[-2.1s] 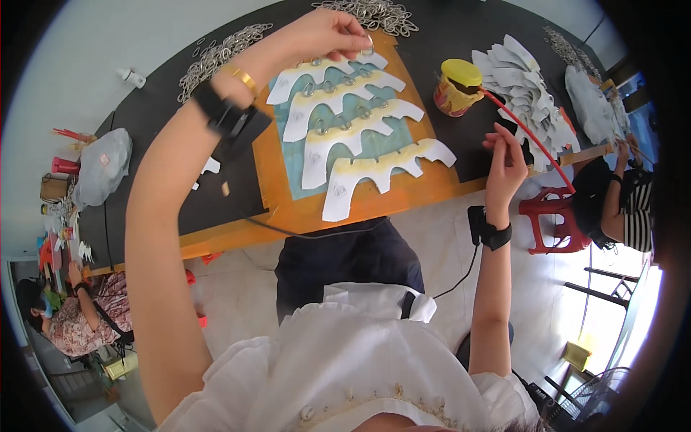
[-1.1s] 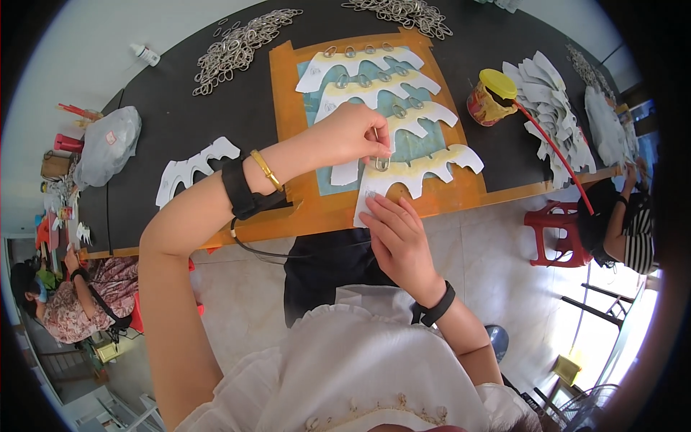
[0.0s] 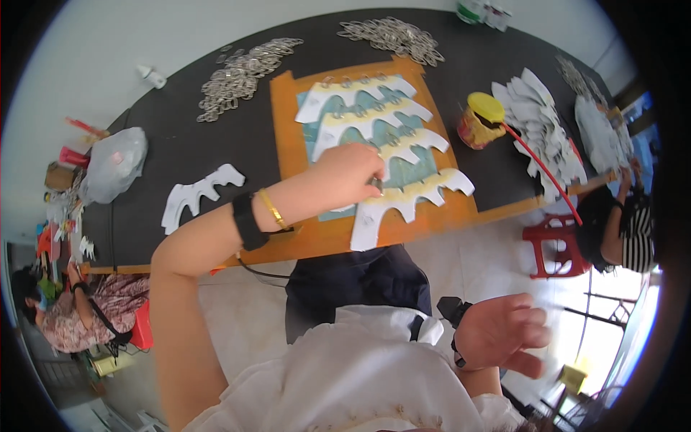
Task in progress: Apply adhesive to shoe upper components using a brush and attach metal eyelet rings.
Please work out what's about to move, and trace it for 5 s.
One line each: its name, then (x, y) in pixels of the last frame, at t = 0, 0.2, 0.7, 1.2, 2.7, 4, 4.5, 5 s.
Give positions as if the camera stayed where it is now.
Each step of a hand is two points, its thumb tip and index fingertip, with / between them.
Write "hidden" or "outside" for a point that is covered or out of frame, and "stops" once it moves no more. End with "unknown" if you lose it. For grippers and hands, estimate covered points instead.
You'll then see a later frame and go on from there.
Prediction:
oval metal eyelet ring: hidden hidden hidden hidden hidden hidden (258, 86) (294, 84)
left hand: (375, 193)/(373, 178) (383, 187)/(381, 170) (368, 76)/(361, 76) (407, 62)/(402, 57) (408, 186)/(404, 179) (249, 82)/(250, 75) (253, 87)/(255, 80) (286, 83)/(289, 76)
right hand: (465, 319)/(481, 321) (432, 248)/(420, 237) (464, 242)/(460, 236) (462, 270)/(461, 265) (413, 240)/(410, 220) (456, 237)/(448, 221) (452, 239)/(445, 221) (433, 228)/(431, 207)

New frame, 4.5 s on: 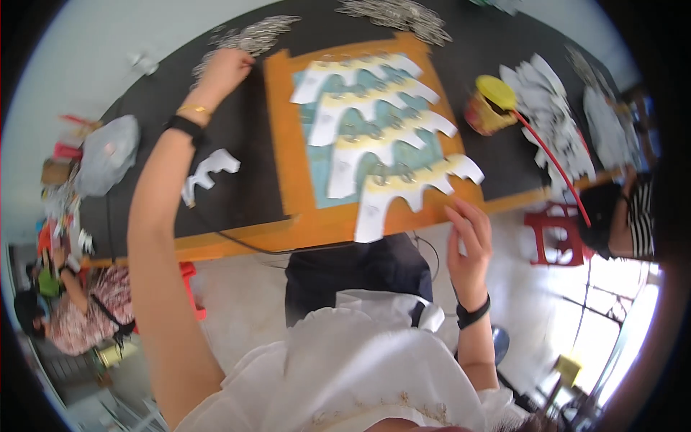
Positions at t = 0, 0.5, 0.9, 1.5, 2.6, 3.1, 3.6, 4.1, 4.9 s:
oval metal eyelet ring: (255, 66) (292, 63) (434, 167) stops
oval metal eyelet ring: hidden hidden hidden hidden (236, 82) (323, 106) (444, 160) stops
left hand: (249, 68)/(251, 60) (284, 63)/(287, 55) (428, 161)/(429, 158) (425, 170)/(430, 163) (236, 77)/(232, 72) (240, 74)/(239, 71) (445, 154)/(444, 151) (446, 155)/(446, 149) (436, 157)/(442, 155)
right hand: (457, 229)/(450, 211) (437, 216)/(436, 195) (436, 214)/(434, 197) (436, 216)/(434, 198) (448, 214)/(446, 197) (461, 198)/(462, 179) (455, 198)/(456, 186) unknown

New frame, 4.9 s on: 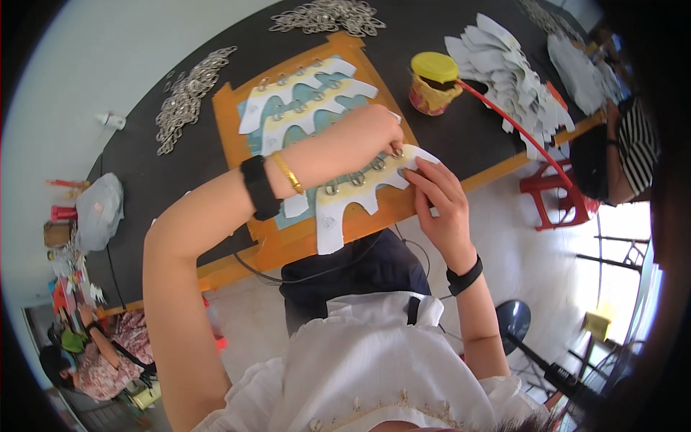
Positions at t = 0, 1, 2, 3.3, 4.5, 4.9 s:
white shoe upper piece with glue and rings: (289, 84) (289, 84) (309, 72) (258, 223) (273, 246) (268, 241)
right hand: (422, 189)/(414, 174) (359, 292)/(338, 297) (386, 286)/(370, 286) (346, 291)/(329, 282) (335, 272)/(327, 261) (329, 270)/(323, 257)

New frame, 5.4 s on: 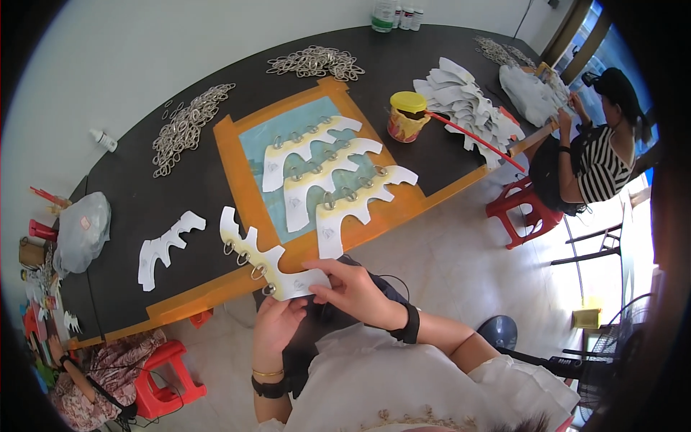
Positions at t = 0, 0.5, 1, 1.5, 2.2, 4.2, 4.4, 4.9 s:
left hand: (282, 293)/(289, 281) (278, 294)/(285, 280) (287, 307)/(290, 295) (364, 303)/(368, 299) (333, 303)/(340, 300) (380, 281)/(378, 288) (394, 279)/(394, 282) (404, 299)/(408, 293)
right hand: (315, 286)/(307, 263) (326, 277)/(317, 260) (325, 317)/(330, 302) (476, 270)/(473, 274) (353, 308)/(335, 295) (401, 282)/(390, 275) (397, 287)/(385, 282) (385, 311)/(372, 294)

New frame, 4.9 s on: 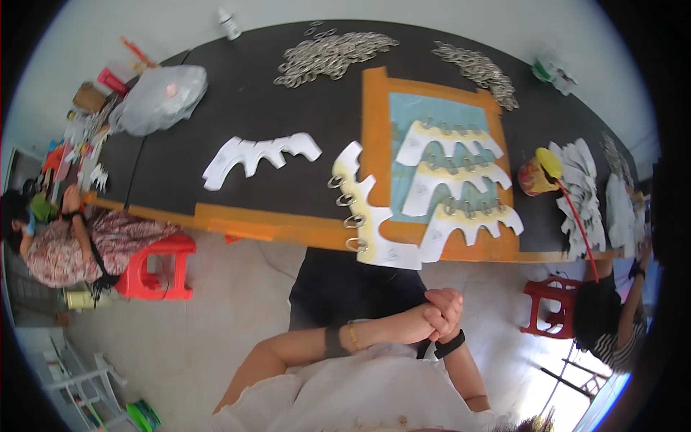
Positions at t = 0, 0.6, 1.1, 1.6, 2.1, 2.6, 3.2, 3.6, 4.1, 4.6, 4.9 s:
left hand: (444, 326)/(449, 323) (355, 303)/(349, 299) (344, 293)/(360, 293) (337, 308)/(350, 297) (368, 298)/(378, 289) (353, 296)/(363, 287) (362, 293)/(370, 283) (361, 292)/(369, 282) (370, 291)/(379, 281) (355, 261)/(360, 251) (364, 259)/(371, 254)
right hand: (427, 329)/(422, 307) (398, 295)/(387, 282) (392, 325)/(382, 314) (403, 331)/(395, 321) (402, 319)/(395, 310) (388, 317)/(379, 307) (395, 310)/(385, 301) (392, 310)/(382, 301) (395, 313)/(384, 305) (409, 297)/(398, 288) (401, 279)/(396, 271)

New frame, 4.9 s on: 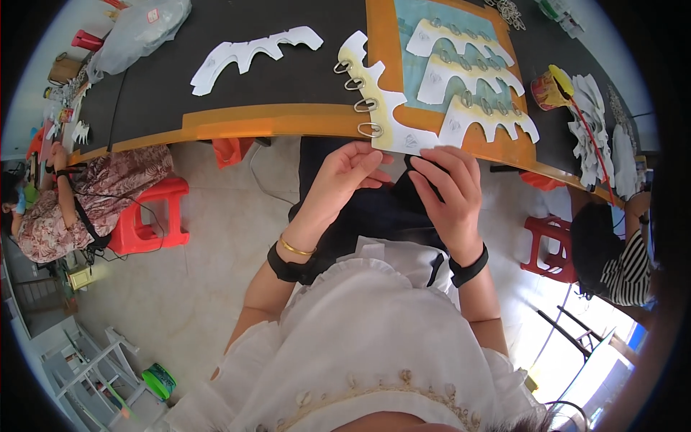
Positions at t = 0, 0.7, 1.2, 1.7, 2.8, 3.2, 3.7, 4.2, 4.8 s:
white shoe upper piece with glue and rings: (378, 97) (374, 111) (380, 117) (379, 117) (383, 111) stops
left hand: (377, 155)/(382, 152) (371, 165)/(389, 163) (381, 164)/(401, 156) (371, 168)/(390, 161) (392, 159)/(405, 166) (395, 159)/(405, 167) (394, 159)/(400, 163) (396, 161)/(400, 165) (396, 164)/(401, 166)
right hand: (421, 175)/(418, 161) (411, 191)/(406, 178) (417, 201)/(409, 183) (415, 194)/(401, 171) (426, 172)/(430, 160) (410, 167)/(412, 161) (419, 170)/(423, 158) (414, 169)/(420, 163) (413, 173)/(413, 164)

